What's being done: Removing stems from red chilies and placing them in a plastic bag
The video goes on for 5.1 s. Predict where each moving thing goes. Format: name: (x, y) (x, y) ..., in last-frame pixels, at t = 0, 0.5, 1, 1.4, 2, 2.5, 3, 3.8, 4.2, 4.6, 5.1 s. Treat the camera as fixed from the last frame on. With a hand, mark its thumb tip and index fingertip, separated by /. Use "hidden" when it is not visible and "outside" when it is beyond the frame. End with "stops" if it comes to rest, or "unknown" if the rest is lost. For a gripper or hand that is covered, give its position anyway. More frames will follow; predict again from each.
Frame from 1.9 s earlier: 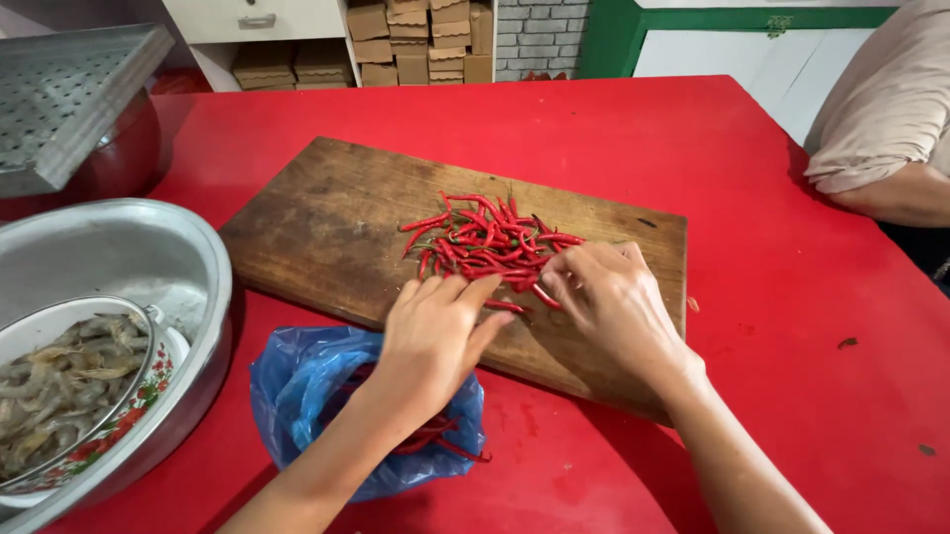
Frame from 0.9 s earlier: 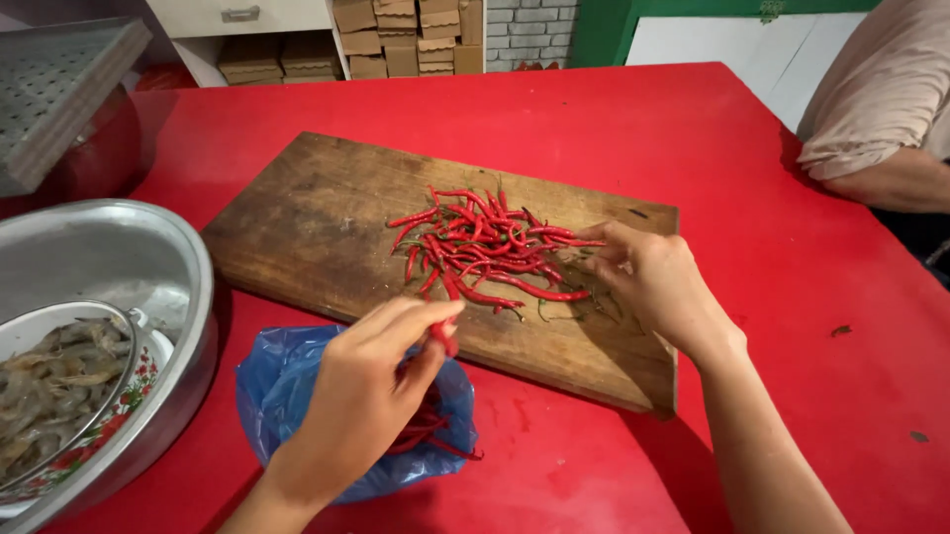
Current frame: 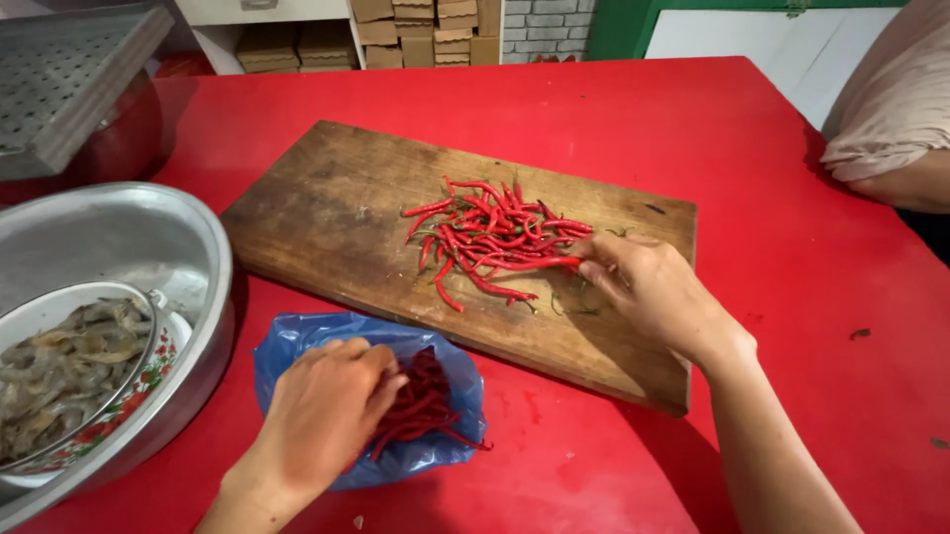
long thick red chili: (534, 264) (492, 241) (478, 247) (485, 256) (456, 250) hidden hidden hidden hidden hidden hidden
left hand: (403, 379)/(383, 383) (511, 269)/(509, 263) (494, 264)/(494, 273) (504, 272)/(501, 281) (468, 259)/(467, 264) (376, 391)/(373, 389) (379, 390)/(364, 391) (298, 371)/(259, 318) unknown
right hand: (586, 269)/(581, 262) (544, 296)/(545, 272) (541, 292)/(537, 293) (543, 300)/(541, 303) (556, 318)/(553, 325) (595, 266)/(590, 252) (563, 283)/(552, 267) (595, 246)/(589, 231) (793, 200)/(794, 169) unknown

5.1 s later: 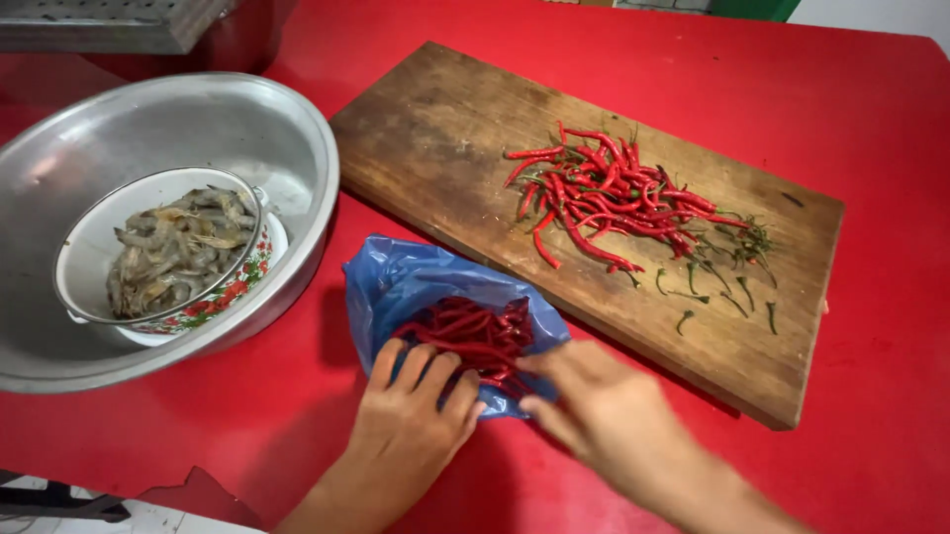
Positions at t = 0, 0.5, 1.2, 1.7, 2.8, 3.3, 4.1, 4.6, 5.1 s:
blue plastic bag: (451, 326) (451, 327) (446, 343) (457, 349) (445, 346) (450, 353) stops
long curved red chili: (589, 248) (589, 248) (589, 248) (589, 248) (589, 248) (585, 245) (587, 190) (588, 141) (578, 174)
left hand: (479, 395)/(474, 374) (459, 406)/(453, 406) (450, 358)/(464, 318) (436, 347)/(438, 335) (417, 353)/(402, 356) (459, 356)/(460, 324) (591, 267)/(580, 217) (607, 188)/(609, 199) (608, 207)/(614, 209)
right hand: (531, 397)/(530, 364) (537, 360)/(519, 325) (522, 355)/(487, 291) (594, 288)/(580, 267) (479, 357)/(480, 328) (597, 266)/(621, 258) (735, 210)/(722, 242) (663, 225)/(650, 200) (631, 249)/(632, 244)

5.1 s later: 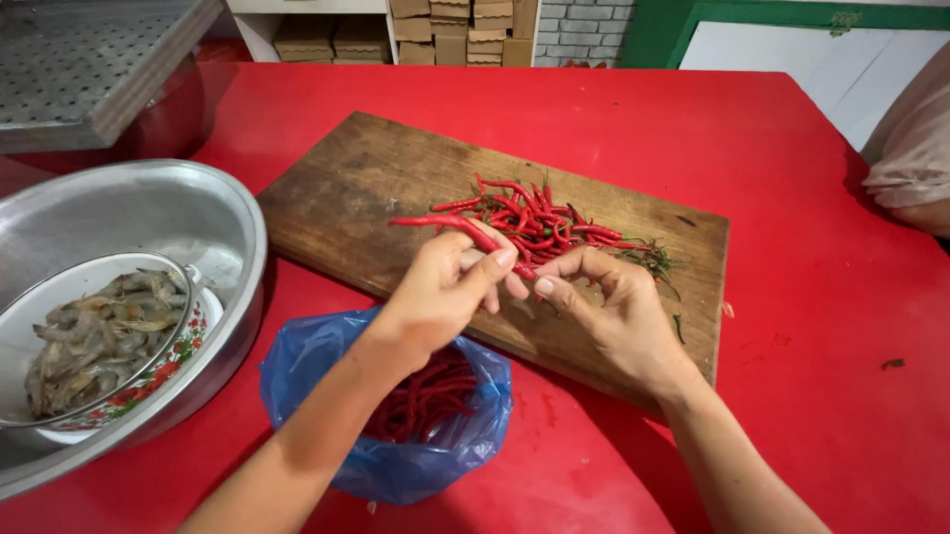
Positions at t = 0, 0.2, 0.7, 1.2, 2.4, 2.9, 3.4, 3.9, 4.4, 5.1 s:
blue plastic bag: (387, 403) (387, 403) (387, 403) (387, 403) (387, 403) (387, 403) (387, 403) (390, 408) (382, 404) (405, 417)
long curved red chili: (469, 230) (468, 234) (448, 344) (401, 437) (401, 437) (401, 437) (401, 437) (401, 437) hidden hidden
long thin red chili: hidden hidden (548, 282) (558, 282) (433, 246) hidden hidden hidden hidden hidden
bent red chili: (468, 287) (468, 287) (468, 287) (468, 287) (468, 287) (468, 287) (497, 304) hidden hidden hidden
left hand: (512, 252)/(521, 252) (510, 251)/(521, 254) (439, 373)/(427, 364) (402, 381)/(412, 372) (428, 248)/(446, 254) (386, 388)/(391, 384) (443, 381)/(442, 362) (424, 375)/(411, 373) (370, 372)/(377, 353) (476, 392)/(470, 388)
right hand: (538, 286)/(539, 281) (542, 295)/(541, 294) (620, 287)/(616, 289) (588, 281)/(607, 274) (577, 297)/(571, 297) (533, 300)/(549, 257) (513, 323)/(505, 314) (485, 387)/(474, 378) (420, 488)/(408, 436) (592, 290)/(597, 279)

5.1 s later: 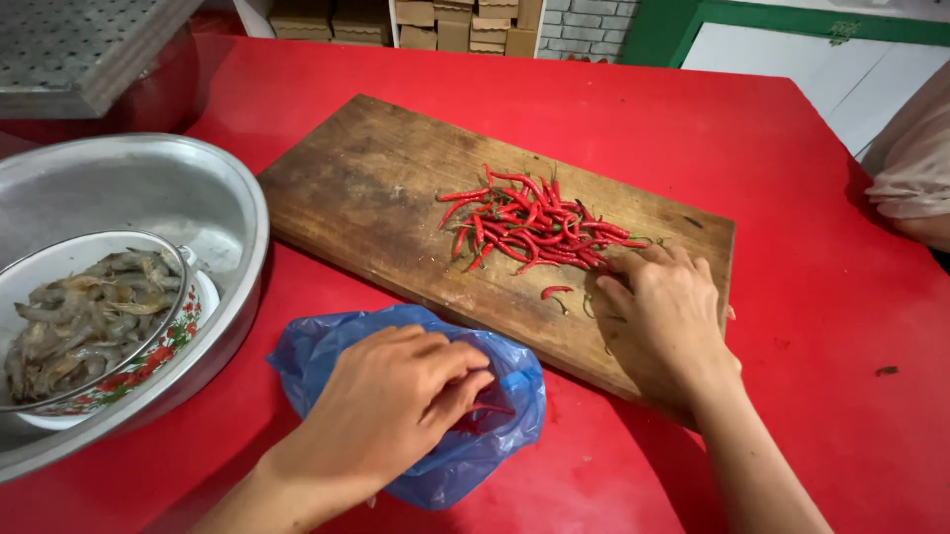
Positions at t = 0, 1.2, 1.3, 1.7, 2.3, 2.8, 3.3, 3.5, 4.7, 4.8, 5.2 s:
red chili: hidden (577, 269) (583, 272) (556, 291) hidden hidden hidden hidden hidden hidden hidden
slender pointed red chili: hidden hidden hidden hidden hidden (594, 228) (589, 214) (530, 163) (483, 246) (479, 364) hidden
left hand: (487, 380)/(479, 376) (573, 280)/(542, 282) (577, 283)/(550, 284) (540, 304)/(519, 306) (511, 391)/(492, 377) (559, 272)/(557, 249) (578, 232)/(580, 230) (555, 193)/(564, 194) (477, 305)/(469, 331) (452, 389)/(442, 390) (434, 406)/(421, 401)
right hand: (601, 281)/(604, 270) (619, 276)/(620, 281) (622, 274)/(624, 285) (644, 264)/(644, 285) (591, 267)/(608, 266) (615, 238)/(619, 235) (625, 231)/(633, 213) (622, 226)/(609, 202) (616, 262)/(604, 268) (622, 254)/(612, 258) (559, 256)/(551, 215)

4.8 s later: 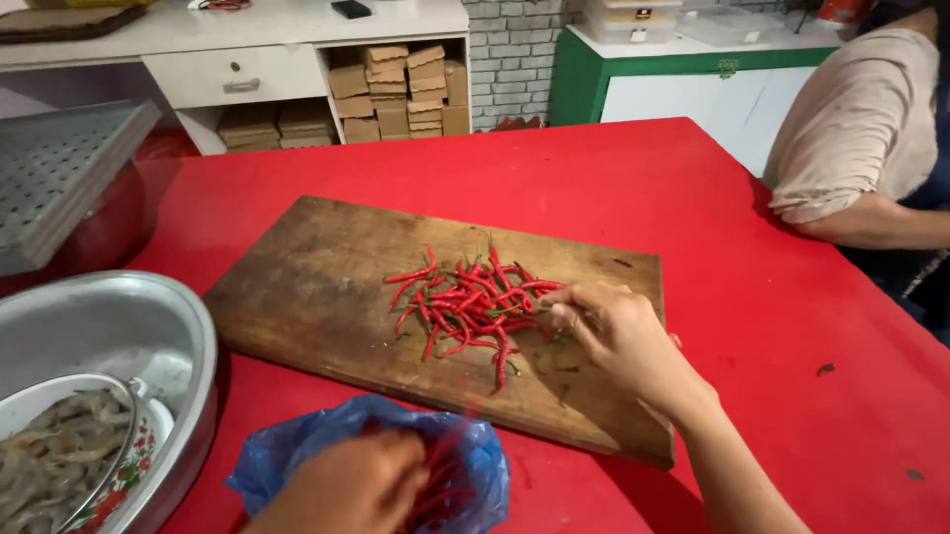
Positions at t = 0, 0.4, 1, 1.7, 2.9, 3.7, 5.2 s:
plump red chili: hidden hidden hidden (510, 296) (486, 309) (401, 270) (448, 312)
left hand: (421, 473)/(412, 476) (415, 491)/(403, 487) (466, 401)/(448, 411) (500, 306)/(499, 300) (481, 304)/(480, 289) (404, 258)/(414, 261) (477, 321)/(469, 320)
right hand: (554, 315)/(549, 318) (506, 321)/(492, 284) (503, 325)/(500, 306) (525, 294)/(524, 283) (550, 299)/(549, 293) (500, 332)/(495, 311) (504, 305)/(507, 290)

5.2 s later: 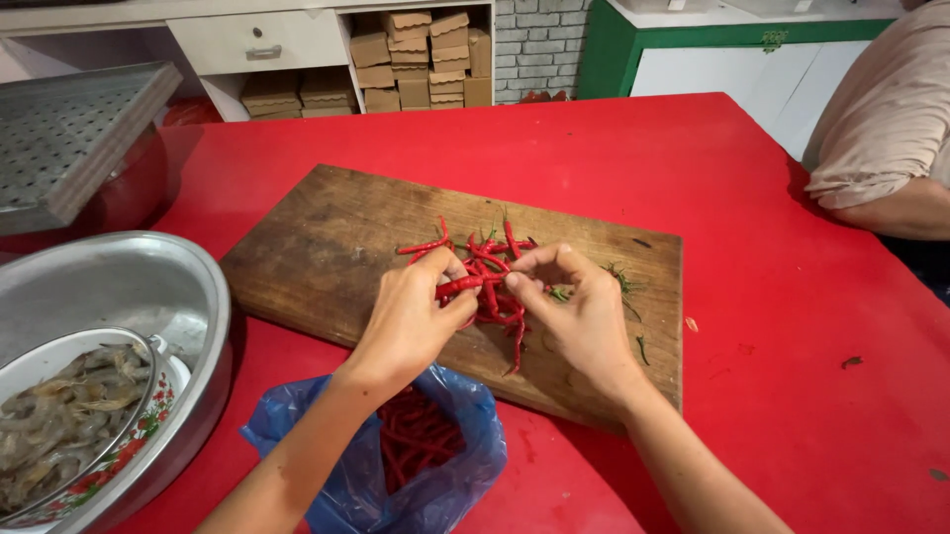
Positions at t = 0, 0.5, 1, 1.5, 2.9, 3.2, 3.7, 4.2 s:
plump red chili: (450, 288) (443, 294) (470, 430) hidden hidden hidden hidden hidden
red chili: (488, 277) (490, 285) (477, 442) hidden hidden hidden hidden hidden
slender red chili: hidden hidden hidden hidden (539, 275) (505, 294) (450, 274) (474, 304)
left hand: (479, 298)/(472, 296) (461, 300)/(462, 295) (441, 435)/(454, 433) (435, 424)/(431, 415) (523, 297)/(523, 295) (491, 281)/(490, 280) (443, 253)/(458, 257) (473, 243)/(482, 269)
right hand: (507, 283)/(511, 267) (520, 286)/(512, 289) (575, 281)/(570, 274) (552, 301)/(557, 300) (552, 284)/(554, 291) (572, 272)/(572, 275) (500, 314)/(513, 313) (522, 289)/(520, 287)

